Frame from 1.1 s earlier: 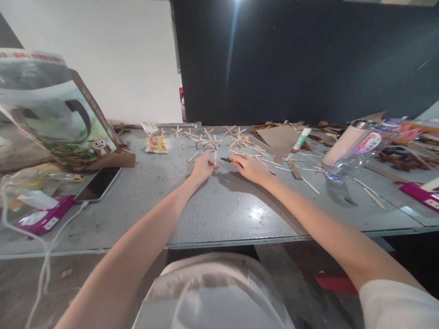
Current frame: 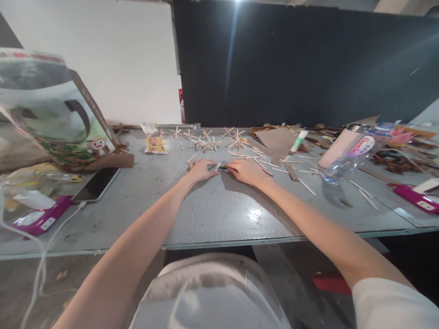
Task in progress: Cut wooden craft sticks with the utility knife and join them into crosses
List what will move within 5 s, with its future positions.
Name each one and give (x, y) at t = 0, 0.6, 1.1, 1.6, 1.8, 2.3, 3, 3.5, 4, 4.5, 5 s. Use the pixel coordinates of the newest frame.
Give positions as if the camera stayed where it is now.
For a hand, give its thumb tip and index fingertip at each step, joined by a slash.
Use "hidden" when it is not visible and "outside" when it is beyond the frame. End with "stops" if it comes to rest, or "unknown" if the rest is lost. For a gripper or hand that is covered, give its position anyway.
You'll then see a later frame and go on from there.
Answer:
wooden craft stick: (217, 166) (217, 167) (218, 168) (218, 166) (218, 166) (218, 165) (218, 166) (210, 159) (216, 147) stops
yellow utility knife: (227, 168) (227, 169) (226, 169) (225, 169) (223, 169) (224, 168) (229, 166) (232, 159) stops
left hand: (219, 174)/(218, 167) (220, 174)/(219, 167) (219, 175)/(218, 169) (216, 172)/(217, 168) (215, 171)/(215, 168) (211, 168)/(214, 172) (211, 169)/(213, 172) (210, 158)/(213, 157) (215, 155)/(216, 146) (216, 156)/(218, 147) (218, 156)/(219, 148)
right hand: (229, 169)/(225, 170) (228, 170)/(226, 172) (225, 172)/(225, 173) (224, 172)/(224, 172) (226, 171)/(224, 172) (226, 175)/(223, 173) (231, 170)/(229, 172) (232, 160)/(228, 159) (229, 162)/(226, 162) stops

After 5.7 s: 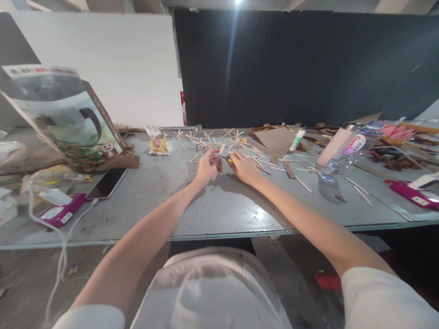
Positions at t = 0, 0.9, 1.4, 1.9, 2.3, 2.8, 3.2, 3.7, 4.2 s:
left hand: (218, 159)/(221, 153) (221, 161)/(218, 163) (221, 161)/(218, 162) (221, 162)/(218, 162) stops

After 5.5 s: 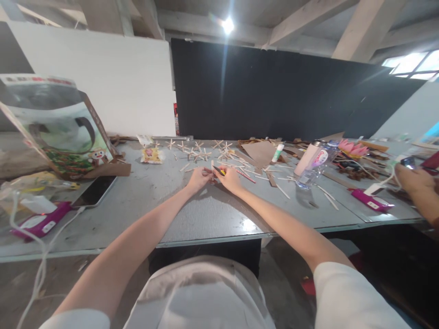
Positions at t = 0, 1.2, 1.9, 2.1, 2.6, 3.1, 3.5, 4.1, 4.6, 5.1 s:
right hand: (214, 171)/(213, 173) (215, 172)/(214, 174) (214, 170)/(220, 176) (215, 170)/(220, 176) (216, 169)/(220, 176) (217, 168)/(221, 168) (217, 171)/(215, 172) (216, 172)/(213, 172) stops

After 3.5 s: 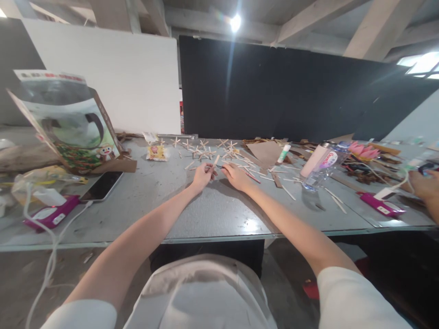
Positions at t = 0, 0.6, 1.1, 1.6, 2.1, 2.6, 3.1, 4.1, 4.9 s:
wooden craft stick: (216, 162) (218, 163) (218, 164) (218, 162) (211, 160) (210, 159) (214, 160) (214, 164) (206, 160)

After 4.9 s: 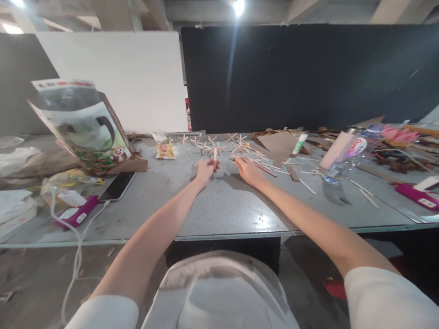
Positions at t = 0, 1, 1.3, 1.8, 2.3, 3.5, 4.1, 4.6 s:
wooden craft stick: (215, 155) (217, 152) (219, 158) (219, 159) hidden (218, 170) stops
yellow utility knife: (237, 162) (240, 161) (240, 159) (238, 160) (236, 157) (225, 167) stops
right hand: (235, 164)/(230, 161) (238, 164)/(234, 163) (240, 160)/(237, 160) (238, 160)/(236, 164) (237, 158)/(235, 162) (233, 167)/(224, 166) stops

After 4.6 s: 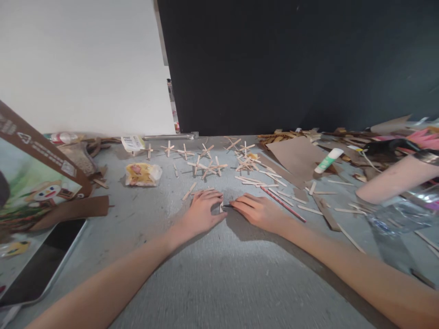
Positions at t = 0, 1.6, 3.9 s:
wooden craft stick: (222, 207) (222, 204) (219, 198)
left hand: (227, 214)/(225, 203) (227, 216)/(224, 202) (224, 211)/(221, 194)
right hand: (238, 208)/(230, 205) (234, 209)/(233, 211) (230, 206)/(232, 202)

